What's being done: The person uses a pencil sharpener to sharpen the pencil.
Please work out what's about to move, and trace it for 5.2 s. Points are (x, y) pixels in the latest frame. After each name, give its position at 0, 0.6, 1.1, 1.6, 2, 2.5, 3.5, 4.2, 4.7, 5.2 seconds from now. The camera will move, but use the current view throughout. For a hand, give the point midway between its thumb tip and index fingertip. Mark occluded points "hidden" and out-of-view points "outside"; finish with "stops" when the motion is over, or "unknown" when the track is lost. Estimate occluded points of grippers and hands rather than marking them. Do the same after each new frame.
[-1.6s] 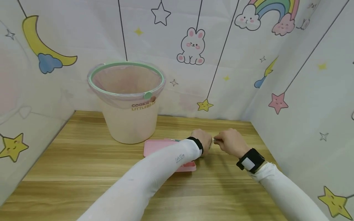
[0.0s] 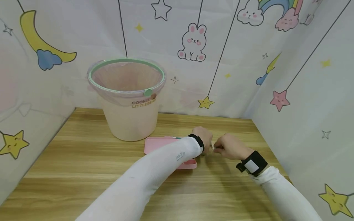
green pencil sharpener: (209, 147) (210, 144) (210, 145) (209, 145) (207, 145) (202, 144) (198, 142) stops
teal pencil: (178, 138) (178, 138) (178, 138) (178, 138) (178, 138) (178, 138) (190, 141) (189, 141) (187, 141) (185, 142)
left hand: (202, 144) (203, 144) (203, 144) (202, 145) (201, 145) (180, 136) (182, 142) (179, 143) (178, 143) (176, 143)
right hand: (213, 150) (209, 137) (210, 149) (209, 151) (208, 151) (203, 140) (189, 142) stops

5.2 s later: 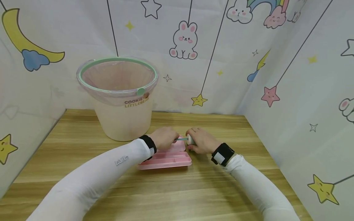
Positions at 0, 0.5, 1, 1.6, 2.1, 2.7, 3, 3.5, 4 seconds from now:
teal pencil: (179, 139) (178, 139) (167, 135) (166, 130) (166, 127) (166, 132) (165, 136) (164, 144) (165, 152)
left hand: (170, 142) (168, 142) (158, 140) (157, 137) (158, 136) (157, 140) (155, 143) (154, 149) (152, 154)
right hand: (184, 140) (184, 140) (184, 141) (184, 140) (184, 140) (184, 141) (183, 138) (181, 148) (178, 164)

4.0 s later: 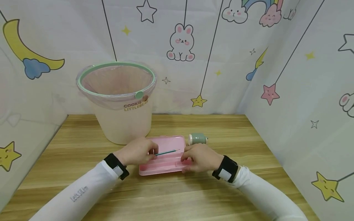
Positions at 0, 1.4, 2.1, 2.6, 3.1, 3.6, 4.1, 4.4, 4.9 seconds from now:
green pencil sharpener: (197, 139) (197, 139) (197, 139) (196, 140) (195, 139) (194, 129) (190, 126) (185, 127) (180, 130)
teal pencil: (163, 153) (168, 162) (167, 168) stops
left hand: (153, 156) (157, 165) (169, 150) (175, 149) (179, 149) (185, 142) (188, 132) (185, 132) (179, 131)
right hand: (179, 165) (178, 167) (182, 145) (189, 140) (189, 136) (187, 128) (184, 126) (181, 129) (180, 131)

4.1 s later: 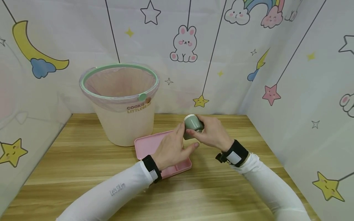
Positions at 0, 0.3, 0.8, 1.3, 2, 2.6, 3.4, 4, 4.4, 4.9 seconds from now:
green pencil sharpener: (192, 125) (187, 126) (182, 129) (181, 130) (183, 131) (181, 131) (171, 129) (173, 137) stops
clear shavings drawer: hidden hidden hidden hidden hidden hidden (192, 133) (190, 114) (185, 91) (168, 74)
left hand: (190, 131) (187, 131) (181, 130) (179, 126) (183, 131) (182, 132) (171, 130) (173, 138) stops
right hand: (187, 125) (183, 128) (183, 130) (183, 134) (183, 138) (182, 138) (193, 134) (192, 115) (186, 93) (169, 75)

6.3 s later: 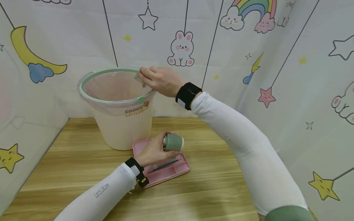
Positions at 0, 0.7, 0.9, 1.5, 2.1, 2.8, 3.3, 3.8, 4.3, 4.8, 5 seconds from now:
green pencil sharpener: (173, 143) (174, 143) (174, 143) (174, 145) (172, 142) (169, 135) (167, 130) (170, 132) (177, 135) (181, 136) (182, 136)
clear shavings drawer: (141, 79) (138, 78) (137, 76) (137, 78) (155, 74) (182, 112) (188, 130) (184, 139) (188, 140) hidden hidden
left hand: (173, 143) (174, 144) (174, 144) (173, 145) (171, 143) (169, 136) (168, 130) (172, 132) (178, 136) (182, 137) (183, 138)
right hand: (141, 76) (138, 80) (138, 78) (139, 80) (156, 77) (183, 114) (189, 131) (186, 139) (185, 140) stops

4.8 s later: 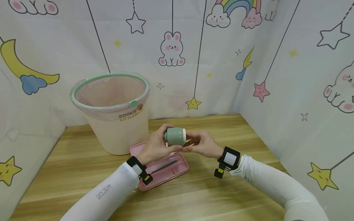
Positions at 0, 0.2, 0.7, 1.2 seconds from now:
green pencil sharpener: (175, 136) (176, 137) (179, 138) (186, 142)
left hand: (176, 138) (177, 138) (179, 140) (186, 144)

